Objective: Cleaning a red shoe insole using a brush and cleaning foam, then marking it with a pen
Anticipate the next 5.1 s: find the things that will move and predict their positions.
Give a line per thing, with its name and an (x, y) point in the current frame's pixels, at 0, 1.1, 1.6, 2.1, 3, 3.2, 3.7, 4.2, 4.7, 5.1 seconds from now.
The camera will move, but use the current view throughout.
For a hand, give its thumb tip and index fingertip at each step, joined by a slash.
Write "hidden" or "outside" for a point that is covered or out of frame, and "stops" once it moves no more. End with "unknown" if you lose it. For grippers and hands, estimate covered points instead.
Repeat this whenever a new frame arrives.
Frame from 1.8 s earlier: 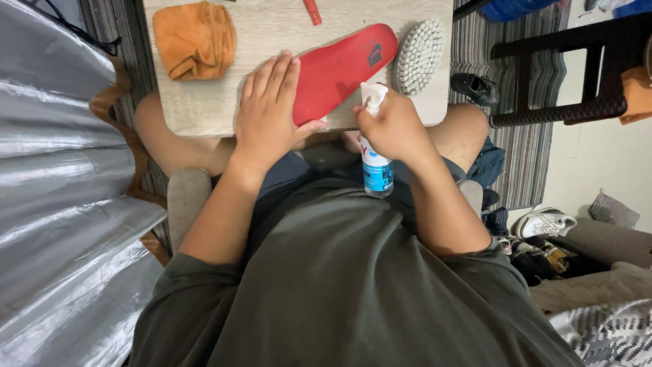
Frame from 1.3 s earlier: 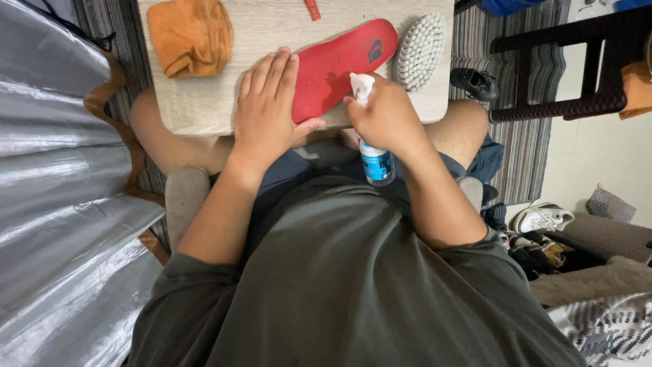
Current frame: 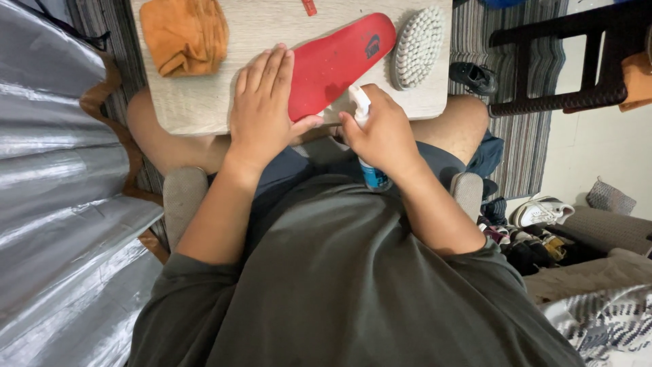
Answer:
red shoe insole: (328, 67) (327, 68) (328, 68) (342, 64) (331, 73) (327, 75) (345, 63) (344, 63) (342, 67) (335, 66)
white oval scrub brush: (418, 48) (418, 48) (418, 48) (436, 70) (376, 58) (346, 71) (451, 23) (438, 23) (386, 41) (367, 70)
left hand: (324, 121)/(290, 53) (323, 118)/(288, 51) (324, 119)/(289, 53) (342, 113)/(306, 54) (339, 122)/(313, 48) stops
right hand: (345, 115)/(352, 92) (452, 1)/outside (410, 45)/(465, 29) (419, 93)/(466, 51) (389, 82)/(390, 30) (339, 95)/(331, 56) (424, 46)/(450, 19) (418, 39)/(435, 9) (367, 63)/(378, 25) (360, 92)/(361, 58)

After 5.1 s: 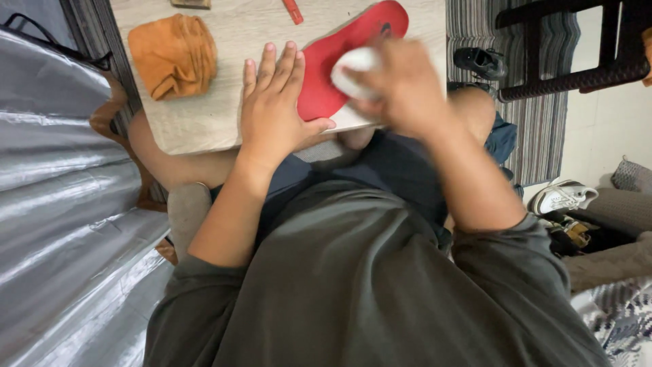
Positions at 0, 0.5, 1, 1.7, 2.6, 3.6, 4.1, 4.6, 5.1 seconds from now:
red shoe insole: (326, 69) (333, 68) (332, 66) (334, 67) (333, 64) (336, 63) (345, 48) (337, 65) (329, 66)
white oval scrub brush: (358, 71) (402, 28) (386, 12) (415, 11) (412, 22) (445, 9) (326, 87) (501, 1) (429, 45)
left hand: (332, 126)/(301, 54) (333, 126)/(299, 53) (333, 126)/(299, 54) (333, 126)/(300, 53) (334, 126)/(298, 51) (334, 125)/(297, 53) (315, 112)/(297, 53) (335, 124)/(298, 52) (325, 123)/(290, 59)
right hand: (353, 94)/(351, 60) (397, 60)/(395, 31) (368, 41)/(368, 6) (391, 25)/outside (403, 48)/(412, 9) (423, 30)/outside (306, 103)/(308, 71) outside (464, 17)/(450, 12)

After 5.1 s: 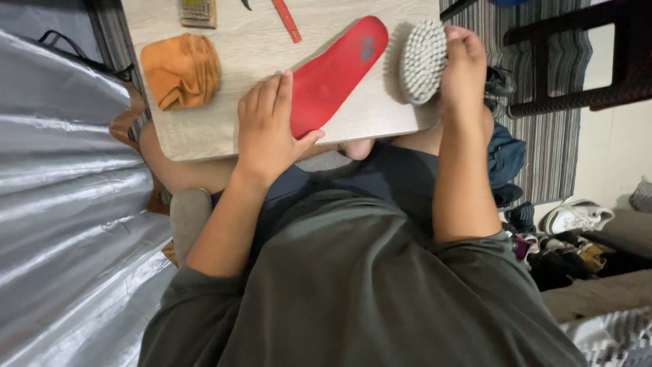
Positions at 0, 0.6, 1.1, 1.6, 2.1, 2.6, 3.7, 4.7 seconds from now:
red shoe insole: (324, 81) (280, 111) (271, 117) (261, 133) (266, 122) (274, 108) (292, 96) (299, 75)
white oval scrub brush: (423, 62) (387, 49) (174, 5) outside outside outside hidden hidden
black pen: (246, 4) (246, 4) (246, 4) (246, 4) (246, 4) outside (381, 41) (368, 67)
small wooden brush: (198, 11) (198, 11) (198, 11) (198, 11) outside outside hidden hidden
left hand: (321, 134)/(287, 73) (277, 164)/(240, 102) (282, 161)/(237, 102) (281, 159)/(237, 109) (283, 159)/(235, 100) (284, 153)/(235, 96) (315, 135)/(264, 69) (320, 106)/(302, 48)
right hand: (455, 36)/(443, 31) (373, 77)/(416, 17) (180, 30)/(196, 14) outside outside outside (369, 47)/(372, 46) (356, 66)/(361, 68)

